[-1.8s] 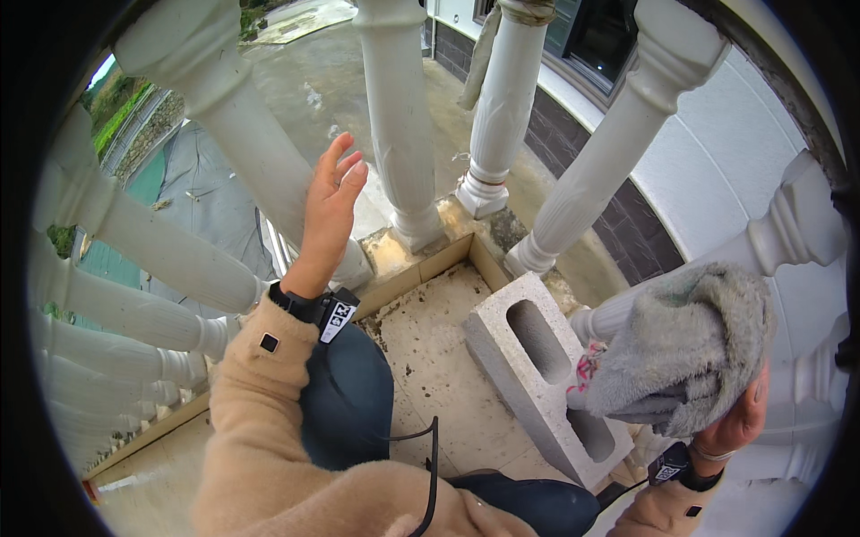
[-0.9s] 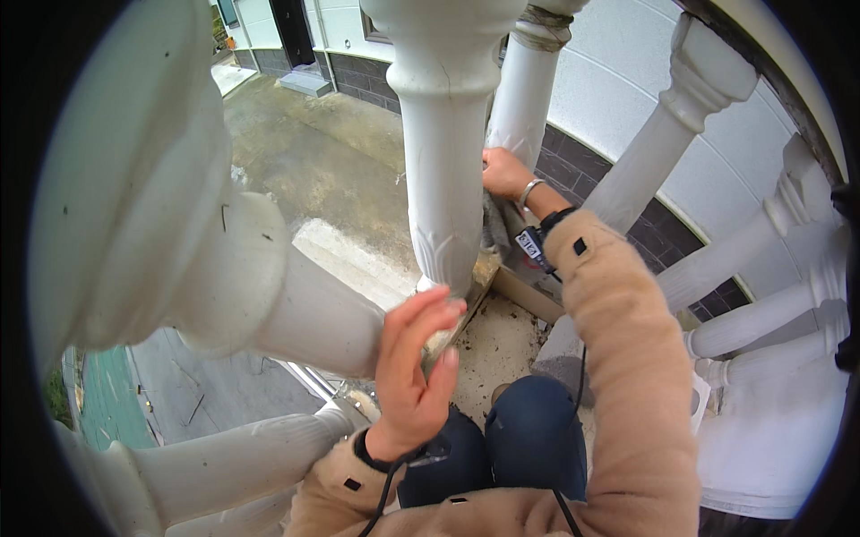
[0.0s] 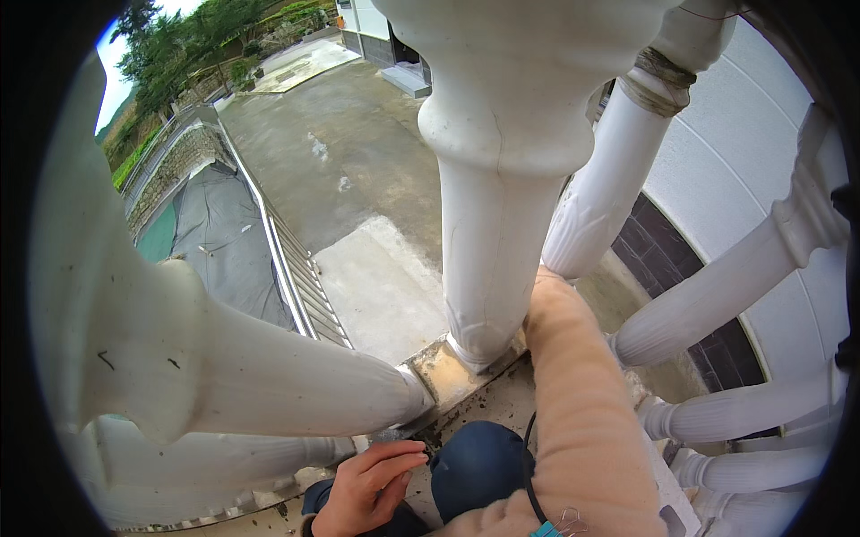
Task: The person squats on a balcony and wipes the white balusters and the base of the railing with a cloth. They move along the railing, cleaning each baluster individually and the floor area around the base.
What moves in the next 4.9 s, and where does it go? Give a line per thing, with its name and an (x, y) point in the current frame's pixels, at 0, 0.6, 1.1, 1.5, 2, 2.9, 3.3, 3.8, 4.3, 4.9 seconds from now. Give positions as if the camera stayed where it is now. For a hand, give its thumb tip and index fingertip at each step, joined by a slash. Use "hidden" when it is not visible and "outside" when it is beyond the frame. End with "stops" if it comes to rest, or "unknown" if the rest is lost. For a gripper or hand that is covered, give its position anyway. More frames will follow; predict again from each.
gray cloth with pink print: hidden hidden hidden hidden hidden hidden (522, 262) (591, 303) (584, 244) (464, 295)
left hand: (407, 471)/(426, 456) (386, 475)/(405, 460) (405, 480)/(424, 466) (393, 478)/(410, 462) (404, 477)/(423, 462) (402, 468)/(417, 453) (404, 472)/(420, 454) (406, 471)/(422, 457) (417, 464)/(434, 453) (425, 448)/(443, 424)
right hand: (506, 272)/(507, 268) (494, 220)/(496, 214) (515, 289)/(515, 285) (508, 240)/(509, 236) (509, 303)/(507, 298) (589, 249)/(593, 250) (571, 272)/(574, 271) (564, 309)/(576, 303) (623, 198)/(615, 191) (458, 301)/(456, 242)

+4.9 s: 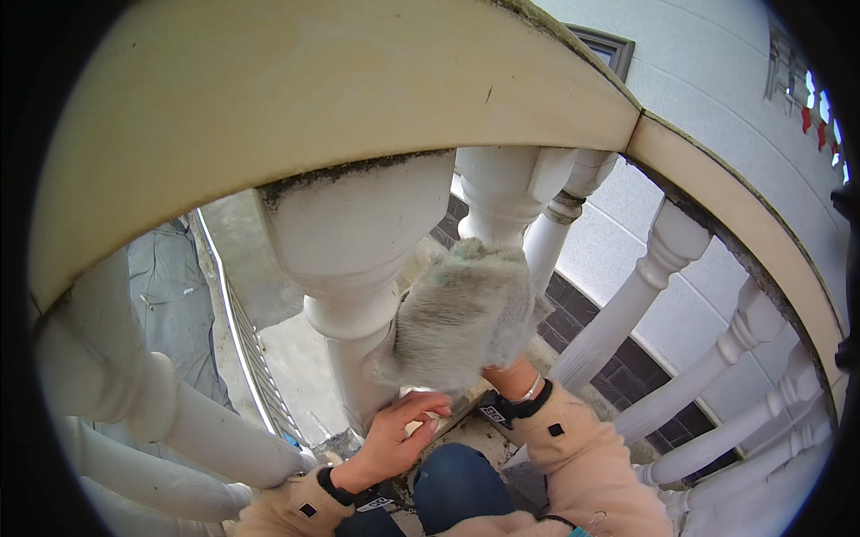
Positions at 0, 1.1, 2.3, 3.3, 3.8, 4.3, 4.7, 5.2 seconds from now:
gray cloth with pink print: (460, 317) (514, 299) (495, 266) (500, 272) (450, 400) (472, 370) (455, 379) (468, 385)
left hand: (432, 427)/(445, 405) (461, 305)/(446, 299) (465, 267)/(435, 226) (488, 311)/(480, 285) (437, 422)/(449, 391) (433, 432)/(444, 416) (423, 441)/(437, 427) (434, 442)/(452, 428)
right hand: (454, 323)/(459, 287) (549, 314)/(553, 287) (529, 268)/(518, 205) (512, 290)/(551, 228) (471, 381)/(483, 354) (464, 382)/(488, 359) (461, 384)/(471, 367) (473, 398)/(484, 377)

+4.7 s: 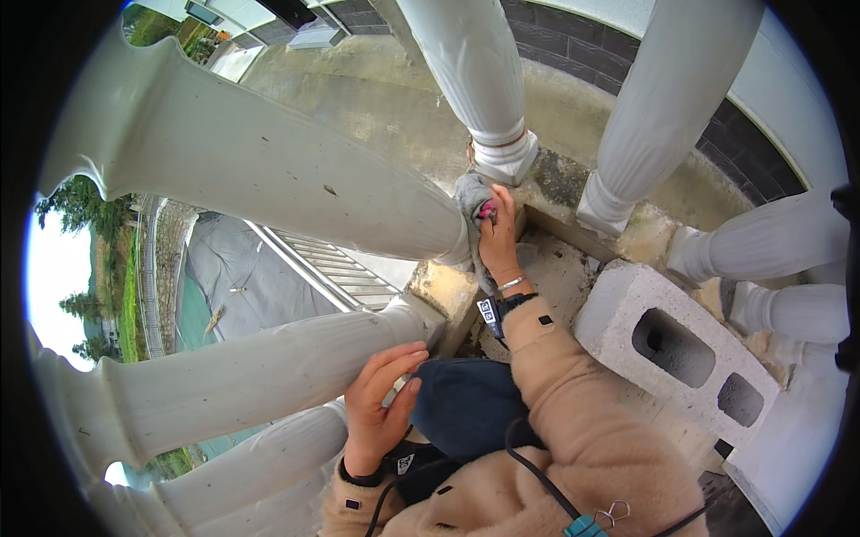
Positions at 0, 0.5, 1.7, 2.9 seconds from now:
gray cloth with pink print: (474, 215) (493, 218) (487, 189) (457, 286)
left hand: (413, 380)/(422, 356) (427, 379)/(441, 354) (433, 414)/(446, 395) (433, 453)/(446, 438)
right hand: (486, 216)/(488, 188) (508, 233)/(509, 199) (493, 211)/(477, 194) (473, 297)/(455, 280)

